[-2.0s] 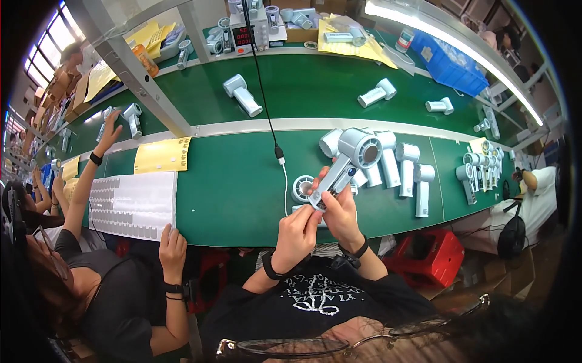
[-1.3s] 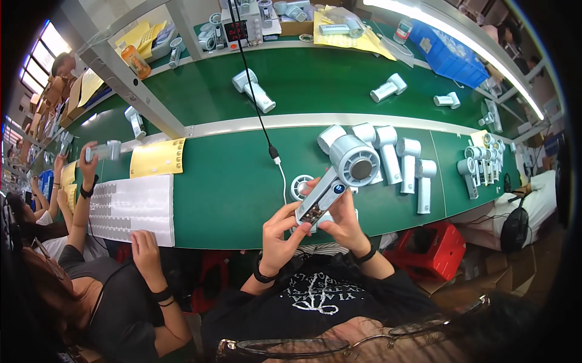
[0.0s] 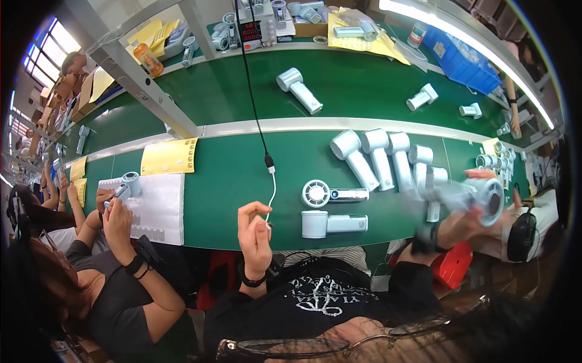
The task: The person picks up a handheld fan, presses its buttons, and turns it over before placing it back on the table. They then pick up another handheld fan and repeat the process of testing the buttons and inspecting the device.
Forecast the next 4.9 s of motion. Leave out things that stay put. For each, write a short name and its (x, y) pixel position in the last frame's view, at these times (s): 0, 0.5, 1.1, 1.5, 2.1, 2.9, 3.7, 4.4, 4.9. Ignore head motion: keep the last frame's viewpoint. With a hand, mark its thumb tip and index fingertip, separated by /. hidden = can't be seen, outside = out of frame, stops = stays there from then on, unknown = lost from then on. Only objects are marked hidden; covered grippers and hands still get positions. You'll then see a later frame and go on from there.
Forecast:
light blue handheld fan: (466, 199) (410, 115) (441, 102) stops
light blue handheld fan: (299, 91) (299, 91) (299, 91) (318, 80) (354, 177) (350, 176) (341, 191) (346, 218) (475, 204)
white charging cable with black lead: (274, 193) (264, 186) (265, 183) (267, 185) (286, 197) (288, 194) (287, 190) (283, 191) (265, 198)
left hand: (258, 222)/(269, 233) (262, 212)/(271, 217) (262, 210)/(270, 213) (266, 214)/(276, 219) (324, 223)/(329, 224) (320, 220)/(319, 223) (305, 229)/(304, 230) (290, 225)/(292, 241) (240, 222)/(252, 222)
right hand: (498, 212)/(494, 155) (432, 111)/(449, 91) (332, 98)/(340, 74) (336, 107)/(339, 84) (357, 176)/(340, 154) (333, 194)/(330, 173) (339, 208)/(370, 160) (347, 234)/(380, 184) (453, 198)/(465, 154)

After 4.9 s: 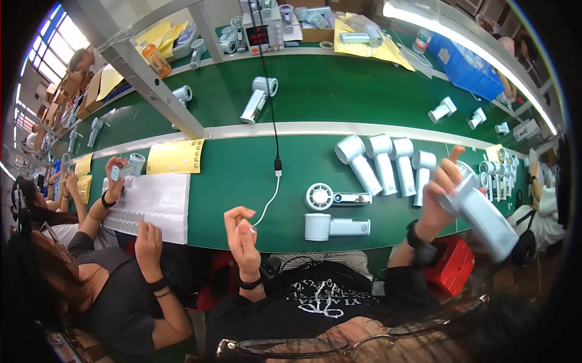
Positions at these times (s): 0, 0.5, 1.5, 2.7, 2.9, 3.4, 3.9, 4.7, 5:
light blue handheld fan: (475, 209) (454, 227) (415, 103) stops
light blue handheld fan: (258, 100) (258, 100) (258, 100) (345, 166) (346, 178) (358, 178) (355, 178) (343, 176) (350, 177)
white charging cable with black lead: (271, 200) (274, 185) (269, 188) (295, 200) (303, 194) (301, 194) stops
left hand: (246, 223)/(257, 223) (261, 213)/(268, 219) (274, 213)/(280, 216) (330, 226)/(332, 228) (334, 224)/(335, 226) (332, 223)/(333, 224) (328, 224)/(330, 226) (325, 220)/(325, 223) (322, 220)/(321, 225)
right hand: (454, 203)/(468, 161) (485, 236)/(521, 187) (304, 93)/(325, 93) (353, 179)/(337, 158) (355, 187)/(336, 165) (356, 191)/(344, 171) (350, 196)/(341, 173) (331, 196)/(336, 169) (324, 202)/(339, 171)

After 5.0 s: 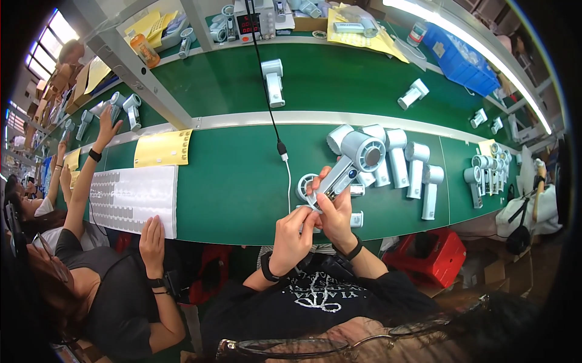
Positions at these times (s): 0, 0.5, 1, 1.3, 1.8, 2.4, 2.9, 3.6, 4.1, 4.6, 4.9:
light blue handheld fan: (346, 171) (288, 162) (237, 164) (245, 170) (311, 219) (476, 244) (410, 159) (427, 146) (355, 82) (408, 94) (408, 94)
light blue handheld fan: (274, 83) (274, 83) (290, 97) (286, 146) (289, 147) (289, 147) (289, 147) (289, 147) (289, 147) (289, 147) (290, 139)
white charging cable with black lead: (289, 184) (281, 150) (270, 192) (269, 187) (277, 191) (266, 182) (269, 181) (268, 178) (267, 179) (260, 185) (257, 193)
left hand: (315, 214)/(314, 219) (275, 201)/(276, 203) (231, 202)/(243, 219) (238, 206)/(251, 223) (272, 217)/(283, 229) (253, 205)/(261, 212) (258, 203)/(267, 208) (256, 198)/(265, 203) (248, 199)/(258, 204) (236, 209)/(251, 211) (230, 213)/(244, 214)
right hand: (317, 195)/(333, 163) (308, 183)/(299, 148) (293, 126)/(292, 115) (305, 180)/(299, 162) (334, 215)/(342, 167) (450, 218)/(485, 184) (437, 164)/(434, 143) (425, 124)/(396, 104) (359, 73)/(374, 68) (294, 132)/(314, 120) (300, 155)/(308, 132)

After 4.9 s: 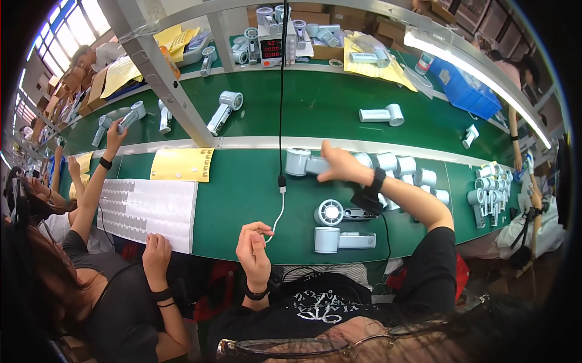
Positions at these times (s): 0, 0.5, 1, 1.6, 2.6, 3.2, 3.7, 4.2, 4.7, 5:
light blue handheld fan: (310, 164) (393, 152) (381, 184) (378, 186) (361, 228) (359, 235) (484, 239) (454, 208) (322, 171) (319, 170)
white charging cable with black lead: (280, 213) (281, 206) (319, 210) (311, 208) (302, 211) (298, 208) (282, 212) (280, 207) (278, 205) (275, 209)
left hand: (253, 232)/(267, 233) (281, 233)/(291, 237) (359, 237)/(358, 231) (347, 230)/(347, 231) (317, 250)/(312, 258) (305, 245)/(304, 256) (253, 235)/(267, 236) (259, 225)/(265, 224) (259, 222)/(265, 223) (253, 223)/(261, 227)
right hand: (317, 179)/(325, 158) (380, 178)/(382, 148) (386, 199)/(370, 180) (368, 203)/(362, 184) (365, 245)/(386, 196) (357, 254)/(398, 209) (463, 225)/(490, 200) (479, 210)/(497, 175) (316, 153)/(330, 126) (330, 110)/(348, 94)

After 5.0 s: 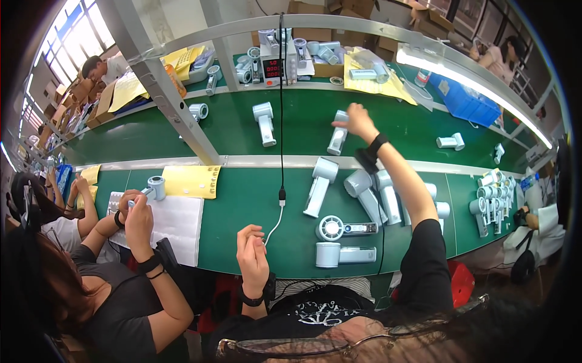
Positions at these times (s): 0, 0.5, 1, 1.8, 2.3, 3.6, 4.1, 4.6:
light blue handheld fan: (339, 133) (338, 125) (319, 114) (381, 173) (426, 193) (390, 209) (381, 212) (372, 238)
light blue handheld fan: (265, 123) (265, 123) (265, 123) (364, 160) (384, 178) stops
white charging cable with black lead: (277, 223) (278, 220) (278, 221) (278, 221) (296, 227) (312, 224) (311, 219) (308, 224)
left hand: (256, 237)/(264, 241) (259, 233)/(267, 235) (259, 238)/(267, 238) (255, 239)/(265, 241) (317, 252)/(317, 259) (344, 246)/(340, 249) (340, 247)/(337, 247) (325, 256)/(321, 264)
right hand: (332, 127)/(349, 111) (331, 127)/(350, 111) (310, 125)/(325, 117) (375, 189)/(382, 168) (396, 203)/(407, 187) (367, 227)/(372, 200) (353, 238)/(370, 203) (370, 247)/(397, 198)

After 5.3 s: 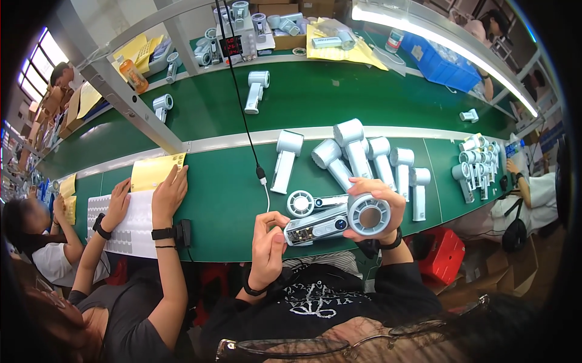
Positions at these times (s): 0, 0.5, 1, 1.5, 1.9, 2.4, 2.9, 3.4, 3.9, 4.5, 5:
light blue handheld fan: (338, 221) (422, 198) (381, 103) stops
light blue handheld fan: (256, 92) (256, 92) (256, 92) (256, 92) (264, 88) (199, 79) (357, 172) (338, 176) (337, 173) (329, 182) (334, 214)
white charging cable with black lead: (268, 197) (255, 204) (252, 201) (249, 202) (248, 203) (249, 201) (272, 208) (276, 204) (274, 203) (272, 198) (273, 203)
left hand: (278, 232)/(285, 242) (235, 225)/(245, 222) (232, 218)/(243, 219) (232, 222)/(242, 222) (231, 227)/(240, 228) (239, 228)/(250, 230) (309, 229)/(314, 234) (323, 224)/(322, 222) (314, 221)/(312, 223) (301, 222)/(299, 223) (289, 233)/(291, 245)
right hand: (340, 239)/(374, 193) (462, 223)/(460, 167) (391, 100)/(412, 86) (314, 85)/(329, 74) (295, 94)/(309, 88) (324, 99)/(327, 80) (350, 192)/(340, 169) (348, 187)/(327, 175) (313, 199)/(320, 176) (309, 216)/(323, 177) (337, 229)/(354, 180)

